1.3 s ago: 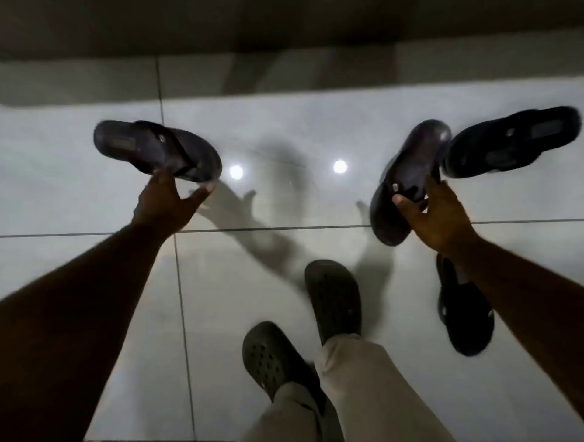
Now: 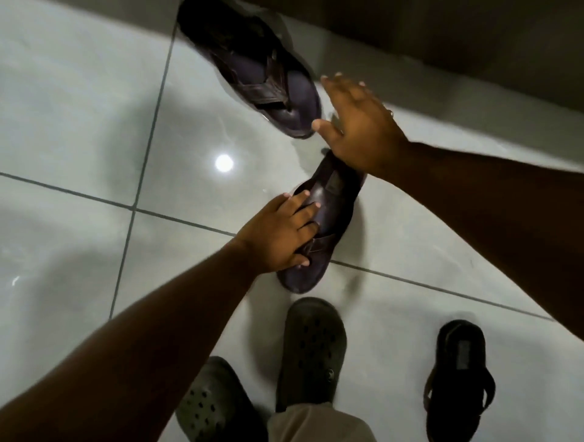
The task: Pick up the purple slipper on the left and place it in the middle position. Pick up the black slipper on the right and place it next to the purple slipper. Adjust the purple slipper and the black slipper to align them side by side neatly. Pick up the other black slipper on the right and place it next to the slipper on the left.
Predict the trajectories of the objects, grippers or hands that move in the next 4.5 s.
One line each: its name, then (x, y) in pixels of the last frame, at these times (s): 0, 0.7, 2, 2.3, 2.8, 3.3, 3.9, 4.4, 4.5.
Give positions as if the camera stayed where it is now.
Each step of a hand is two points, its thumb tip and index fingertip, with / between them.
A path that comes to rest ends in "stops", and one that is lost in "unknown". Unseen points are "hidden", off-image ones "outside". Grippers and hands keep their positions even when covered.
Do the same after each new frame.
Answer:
purple flip-flop slipper: (251, 68) (288, 120) hidden (380, 145) (380, 145) (380, 145) (288, 126) (238, 130) (177, 123)
purple flip-flop slipper: (323, 219) (208, 137) hidden (411, 150) (411, 150) (411, 150) (238, 92) (114, 96) (38, 75)
black flip-flop slipper: (530, 224) (530, 224) (530, 224) (535, 222) (429, 185) (394, 183) (402, 189) stops
black flip-flop slipper: (458, 385) (458, 385) (462, 380) (442, 349) (477, 284) (463, 207) (469, 205) stops
left hand: (296, 262)/(302, 226) (218, 182)/(225, 132) (499, 280)/(543, 239) (507, 249)/(550, 238) (438, 225)/(435, 206) (431, 222)/(421, 205) (218, 164)/(215, 100) (151, 168)/(165, 111) (100, 154)/(112, 95)
right hand: (312, 120)/(322, 73) (278, 185)/(286, 135) (464, 389)/(499, 410) (459, 368)/(479, 382) (492, 303)/(490, 307) (479, 222)/(487, 227) (287, 182)/(313, 129) (218, 187)/(223, 140) (167, 179)/(172, 132)

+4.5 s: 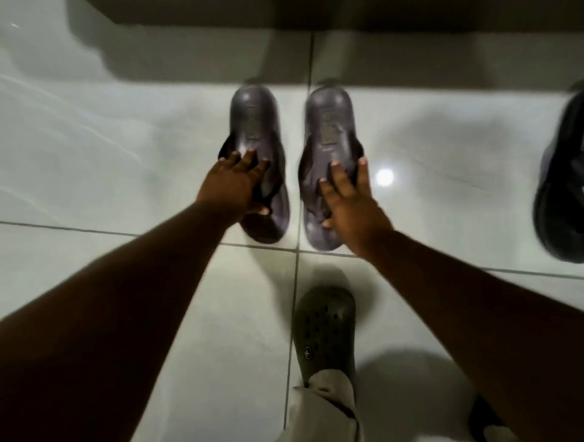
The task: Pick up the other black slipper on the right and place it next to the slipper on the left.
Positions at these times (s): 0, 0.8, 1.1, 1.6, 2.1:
purple flip-flop slipper: (329, 167) (253, 154) (253, 154) hidden hidden
purple flip-flop slipper: (256, 164) (185, 155) (229, 148) hidden hidden
black flip-flop slipper: (564, 182) (564, 182) (564, 182) (575, 174) outside
left hand: (266, 210)/(265, 155) (231, 190)/(211, 123) (435, 214)/(444, 139) outside outside
right hand: (327, 220)/(324, 175) (286, 204)/(299, 143) (549, 226)/outside outside outside

